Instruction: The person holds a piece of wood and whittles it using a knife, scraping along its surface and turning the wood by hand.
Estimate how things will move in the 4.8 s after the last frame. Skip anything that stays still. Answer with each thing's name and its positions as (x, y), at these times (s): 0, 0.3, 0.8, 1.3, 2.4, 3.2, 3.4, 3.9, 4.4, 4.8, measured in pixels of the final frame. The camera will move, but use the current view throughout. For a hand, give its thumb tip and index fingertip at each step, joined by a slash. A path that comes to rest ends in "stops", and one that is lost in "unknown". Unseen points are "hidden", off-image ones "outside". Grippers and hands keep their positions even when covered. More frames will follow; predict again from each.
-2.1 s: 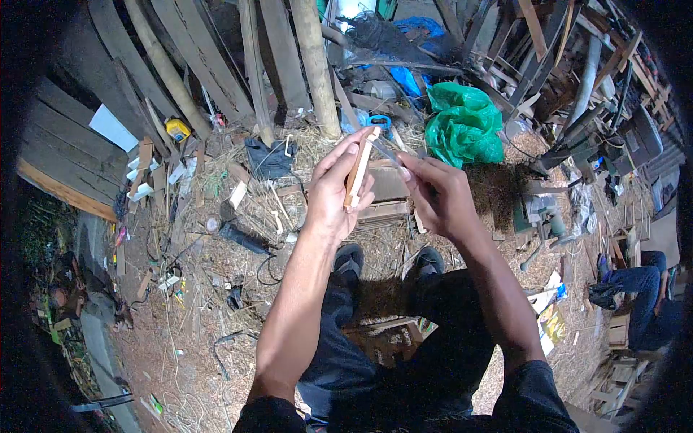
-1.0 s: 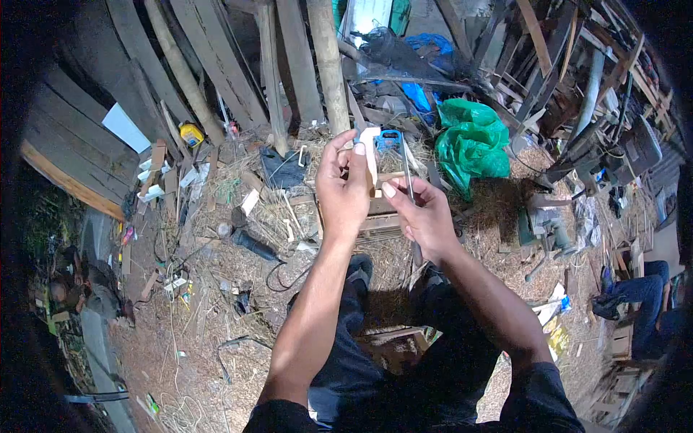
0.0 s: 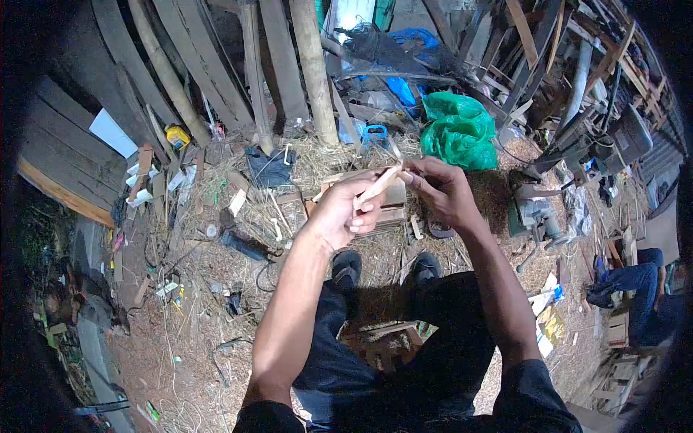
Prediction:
small pale carved wood piece: (378, 187) (359, 160) (362, 150) (358, 147) (365, 154) (356, 158) (363, 160) (367, 163) (369, 164) (371, 152)
knife with dark handle: (405, 166) (389, 184) (376, 180) (377, 170) (377, 185) (379, 179) (383, 180) (388, 174) (391, 169) (391, 166)
left hand: (372, 177)/(389, 179) (350, 157)/(363, 143) (347, 149)/(363, 132) (342, 147)/(357, 129) (352, 148)/(369, 129) (345, 153)/(357, 134) (348, 152)/(361, 133) (355, 157)/(368, 137) (365, 158)/(370, 133) (372, 153)/(370, 132)
right hand: (408, 178)/(404, 166) (402, 193)/(392, 171) (398, 204)/(375, 172) (400, 195)/(375, 164) (404, 212)/(379, 179) (401, 202)/(377, 171) (405, 203)/(383, 171) (408, 198)/(388, 167) (411, 195)/(392, 161) (411, 191)/(392, 158)

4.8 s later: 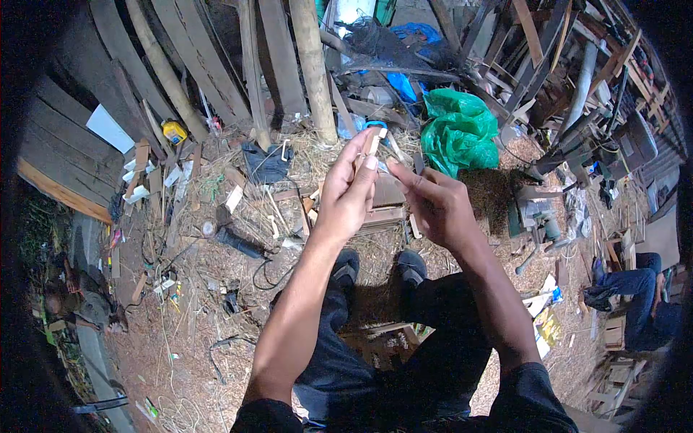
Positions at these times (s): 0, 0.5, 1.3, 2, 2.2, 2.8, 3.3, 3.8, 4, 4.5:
small pale carved wood piece: (370, 156) (379, 160) (373, 166) (354, 158) (359, 161) (377, 172) (398, 178) (394, 181) (386, 181) (401, 184)
knife with dark handle: (391, 171) (405, 163) (396, 166) (419, 169) (436, 143) (386, 182) (400, 183) (405, 182) (396, 184) (398, 185)
left hand: (371, 158)/(370, 133) (373, 162)/(374, 146) (360, 170)/(375, 155) (343, 152)/(359, 141) (345, 155)/(358, 138) (365, 153)/(379, 143) (377, 156)/(391, 151) (377, 158)/(388, 150) (372, 159)/(383, 149) (387, 163)/(396, 152)
right hand: (411, 197)/(392, 163) (424, 184)/(408, 154) (413, 186)/(398, 160) (418, 177)/(416, 166) (431, 168)/(421, 157) (392, 192)/(403, 191) (405, 178)/(414, 174) (410, 181)/(412, 171) (401, 190)/(403, 182) (402, 180)/(406, 170)

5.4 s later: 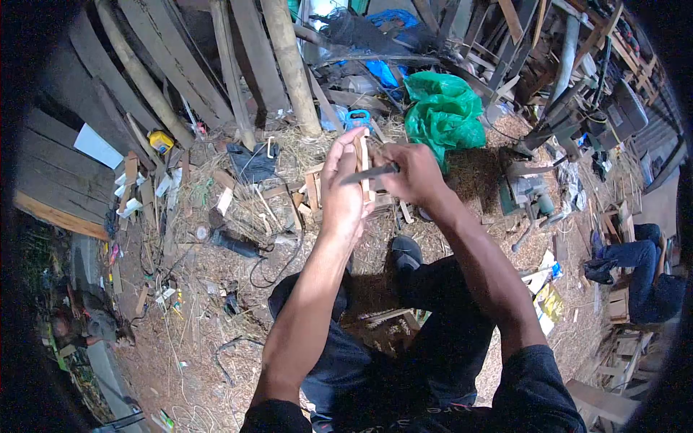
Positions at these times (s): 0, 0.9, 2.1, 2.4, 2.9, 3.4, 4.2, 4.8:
small pale carved wood piece: (365, 166) (359, 162) (365, 163) (375, 167) (382, 170) (375, 162) (381, 167) (374, 162)
knife with dark handle: (379, 170) (361, 170) (369, 175) (384, 155) (385, 162) (375, 173) stops
left hand: (351, 144)/(361, 130) (342, 136)/(354, 124) (346, 141)/(365, 133) (361, 143)/(371, 130) (372, 149)/(383, 137) (358, 139)/(374, 131) (366, 144)/(380, 138) (358, 138)/(376, 130)
right hand: (383, 173)/(381, 162) (373, 177)/(382, 166) (378, 174)/(386, 170) (391, 161)/(400, 161) (396, 164)/(405, 160) (386, 180)/(396, 176) (382, 178)/(399, 172) (381, 175)/(389, 173)

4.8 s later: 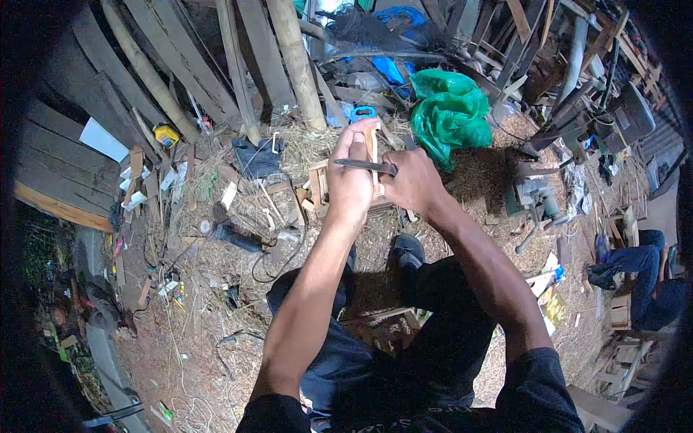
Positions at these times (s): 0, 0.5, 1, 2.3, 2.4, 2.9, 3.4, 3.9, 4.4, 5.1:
small pale carved wood piece: (374, 159) (387, 170) (374, 160) (383, 172) (384, 172) (363, 161) (365, 169) (354, 150) (375, 164) (368, 155)
knife with dark handle: (378, 167) (393, 161) (379, 168) (391, 164) (392, 161) (375, 158) (376, 158) (359, 170) (387, 144) (371, 162)
left hand: (358, 135)/(376, 127) (376, 146)/(384, 133) (359, 136)/(376, 129) (371, 156)/(382, 136) (370, 155)/(382, 135) (348, 140)/(364, 127) (351, 140)/(364, 127) (343, 130)/(357, 115) (360, 138)/(373, 129) (353, 133)/(366, 122)
right hand: (382, 173)/(390, 170) (395, 171)/(406, 163) (379, 177)/(388, 171) (389, 173)/(397, 167) (388, 172)/(398, 165) (381, 166)/(389, 162) (382, 163)/(391, 161) (369, 176)/(380, 171) (394, 147)/(403, 149) (385, 161)/(393, 161)

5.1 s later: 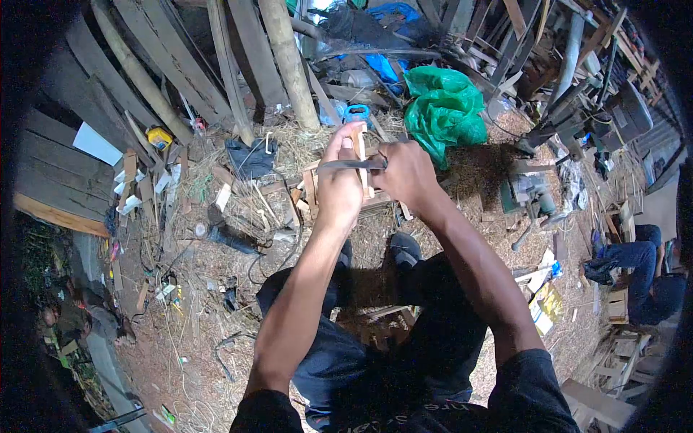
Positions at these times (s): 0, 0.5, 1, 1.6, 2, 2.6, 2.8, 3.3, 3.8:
small pale carved wood piece: (362, 159) (366, 166) (378, 173) (347, 161) (366, 166) (354, 155) (356, 153) (342, 140) (333, 125)
knife with dark handle: (365, 165) (371, 159) (384, 149) (358, 171) (399, 138) (410, 138) (417, 138) (418, 124) (427, 113)
left hand: (347, 137)/(360, 125) (354, 140)/(370, 133) (363, 146)/(376, 132) (330, 136)/(347, 126) (349, 142)/(362, 132) (334, 130)/(354, 120) (341, 130)/(356, 123) (322, 118)/(333, 122) (309, 121)/(315, 122)
right hand: (380, 164)/(388, 163) (372, 166)/(386, 165) (388, 159)/(397, 157) (365, 173)/(374, 167) (385, 143)/(395, 145) (394, 144)/(400, 149) (399, 145)/(405, 147) (400, 133)/(408, 151) (396, 125)/(387, 126)

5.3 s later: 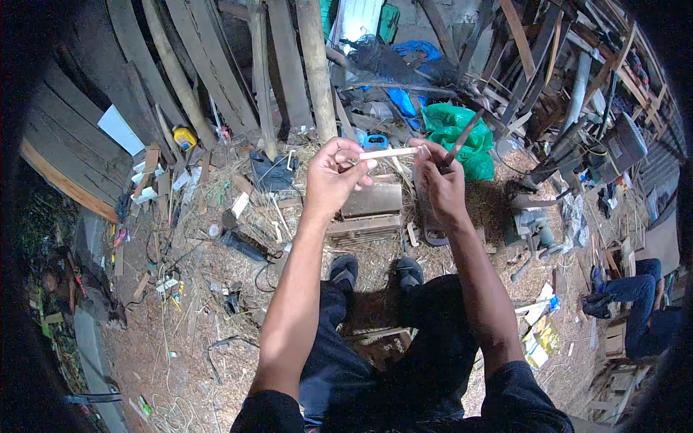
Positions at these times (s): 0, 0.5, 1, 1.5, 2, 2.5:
left hand: (371, 163)/(361, 152) (372, 163)/(362, 154) (367, 156)/(364, 145) (361, 152)/(362, 145) (378, 153)/(376, 145) (376, 144)/(379, 147)

